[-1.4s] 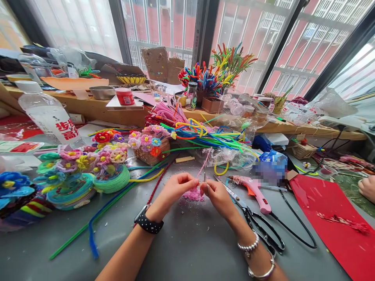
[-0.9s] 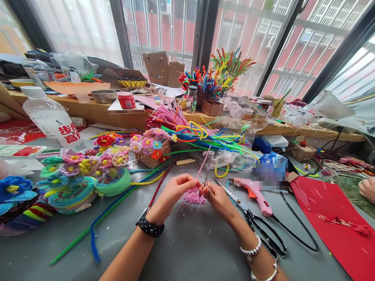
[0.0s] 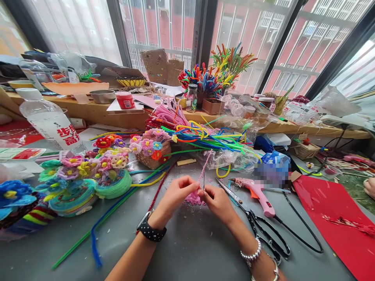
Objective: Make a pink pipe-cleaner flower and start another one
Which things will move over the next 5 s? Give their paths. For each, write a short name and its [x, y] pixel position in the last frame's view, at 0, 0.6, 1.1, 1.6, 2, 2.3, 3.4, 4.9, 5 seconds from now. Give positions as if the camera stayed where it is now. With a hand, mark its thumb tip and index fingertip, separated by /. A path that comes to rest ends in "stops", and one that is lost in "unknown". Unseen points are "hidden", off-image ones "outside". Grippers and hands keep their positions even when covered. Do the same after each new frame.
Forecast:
pink pipe-cleaner flower: [198, 181] [193, 191] [194, 193] [195, 194] [195, 194] [196, 197] [199, 208] [193, 168] [193, 168]
small silver scissors: [204, 185] [204, 185] [202, 186] [203, 185] [202, 184] [202, 186] [212, 178] [202, 191] [201, 190]
left hand: [202, 184]/[196, 192] [200, 181]/[200, 188] [200, 183]/[200, 192] [201, 183]/[200, 193] [200, 185]/[199, 194] [202, 187]/[200, 196] [207, 196]/[206, 204] [195, 177]/[189, 170] [196, 177]/[188, 170]
right hand: [198, 190]/[203, 204] [198, 189]/[205, 203] [198, 194]/[200, 206] [199, 191]/[203, 205] [200, 192]/[202, 205] [200, 191]/[205, 207] [215, 185]/[208, 198] [192, 202]/[201, 207] [191, 202]/[203, 208]

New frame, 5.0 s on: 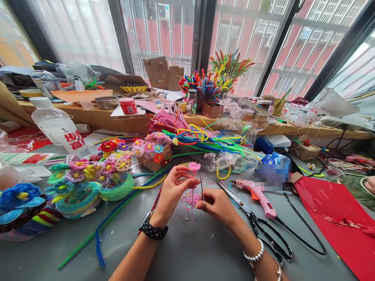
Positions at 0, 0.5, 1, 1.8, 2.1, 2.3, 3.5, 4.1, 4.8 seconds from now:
left hand: [196, 178]/[189, 171] [198, 180]/[191, 175] [203, 186]/[200, 191] [202, 186]/[200, 193] [201, 186]/[199, 193] [200, 185]/[199, 192] stops
right hand: [192, 204]/[204, 210] [192, 203]/[210, 210] [194, 199]/[207, 210] stops

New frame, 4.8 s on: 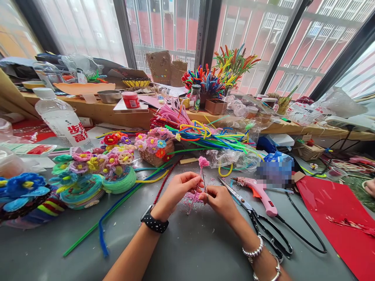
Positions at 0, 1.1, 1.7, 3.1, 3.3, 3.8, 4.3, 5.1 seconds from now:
pink pipe-cleaner flower: [203, 163] [209, 168] hidden [185, 163] [195, 167] [193, 164] [201, 169] [181, 157]
small silver scissors: [204, 184] [214, 186] [216, 185] [211, 185] stops
yellow pipe cleaner: [154, 181] [154, 181] [154, 181] [192, 158] [209, 177] [202, 171] [211, 182] [206, 184]
left hand: [203, 178]/[202, 184] [197, 174]/[199, 174] unknown
right hand: [197, 193]/[207, 206] [204, 187]/[209, 195] [209, 186]/[214, 195] [213, 180]/[209, 178] [208, 182]/[203, 179] [219, 174]/[217, 176] [213, 178]/[209, 180] [215, 177]/[213, 174]

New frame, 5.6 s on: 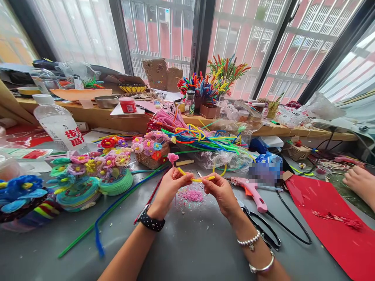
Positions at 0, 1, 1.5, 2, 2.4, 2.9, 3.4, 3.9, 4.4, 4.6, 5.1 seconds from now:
pink pipe-cleaner flower: [173, 158] [176, 160] [179, 161] [177, 161] [182, 161] [175, 160] [178, 161] [172, 159] [166, 158] [175, 160] [195, 173]
yellow pipe cleaner: [196, 180] [185, 175] [187, 179] [186, 177] [188, 177] [186, 176] [186, 176] [183, 174] [188, 177] [188, 179] [195, 182]
left hand: [194, 176]/[184, 177] [196, 176]/[181, 179] [197, 178]/[181, 179] [195, 177]/[181, 178] [196, 180]/[188, 179] [195, 177]/[184, 177] [195, 179]/[185, 179] [193, 176]/[185, 175] [188, 172]/[175, 175] [184, 171]/[179, 173] [193, 182]/[190, 186]
right hand: [204, 181]/[204, 182] [199, 185]/[195, 184] [203, 181]/[203, 186] [206, 178]/[201, 181] [201, 183]/[198, 185] [204, 183]/[198, 180] [202, 185]/[197, 185] [203, 182]/[197, 183] [202, 183]/[202, 188] [203, 184]/[202, 187] [203, 183]/[201, 184]

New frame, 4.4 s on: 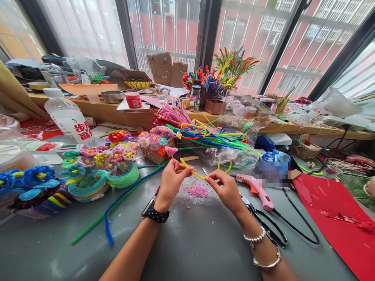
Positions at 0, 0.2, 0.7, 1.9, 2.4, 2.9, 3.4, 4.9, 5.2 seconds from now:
pink pipe-cleaner flower: [171, 152] [180, 155] [200, 168] [193, 160] [195, 162] [195, 163] [197, 164] [160, 156] [166, 153]
small silver scissors: [206, 173] [206, 173] [206, 173] [212, 176] [216, 170] [210, 178] [209, 181] [210, 177] [208, 183]
yellow pipe cleaner: [193, 172] [193, 174] [200, 178] [198, 167] [197, 169] [195, 169] [192, 169] [193, 163] [185, 168]
left hand: [194, 167]/[180, 169] [189, 166]/[184, 167] [198, 177]/[195, 180] [193, 172]/[188, 176] [193, 171]/[190, 177] [192, 170]/[189, 175] [192, 171]/[191, 174] [189, 163]/[179, 163] [194, 166]/[187, 166]
right hand: [207, 179]/[206, 183] [208, 180]/[207, 183] [208, 178]/[206, 179] [213, 180]/[212, 183] [212, 176]/[210, 174] [207, 178]/[209, 183] [203, 184]/[209, 193] [204, 181]/[214, 192] [197, 184]/[210, 196]

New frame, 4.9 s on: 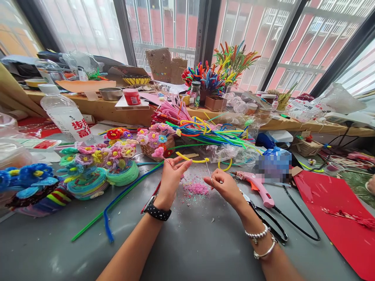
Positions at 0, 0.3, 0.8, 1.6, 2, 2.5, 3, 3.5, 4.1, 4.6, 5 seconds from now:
pink pipe-cleaner flower: [159, 153] [165, 150] [172, 148] [169, 150] [175, 150] [174, 150] [171, 150] [174, 152] [176, 153] [172, 152] [172, 152]
small silver scissors: [210, 174] [208, 180] [205, 180] [201, 179] [202, 181] [205, 181] [205, 175] [204, 178] [207, 182] [214, 180] [212, 173]
yellow pipe cleaner: [192, 160] [184, 165] [186, 167] [184, 165] [185, 167] [183, 166] [189, 175] hidden hidden hidden hidden
left hand: [189, 160]/[178, 160] [194, 164]/[186, 164] [193, 166]/[186, 166] [196, 165]/[187, 165] [196, 168]/[186, 167] [192, 167]/[184, 166] [192, 162]/[180, 165] [196, 168]/[182, 171] [197, 169]/[184, 171] [195, 167]/[181, 170] [194, 168]/[182, 169]
right hand: [204, 179]/[214, 190] [197, 182]/[210, 193] [201, 181]/[208, 196] [196, 183]/[203, 196] [196, 182]/[201, 197] [198, 181]/[205, 196] [207, 174]/[213, 194] [206, 178]/[211, 197] [216, 179]/[213, 200] [222, 173]/[219, 195] [207, 180]/[216, 187]

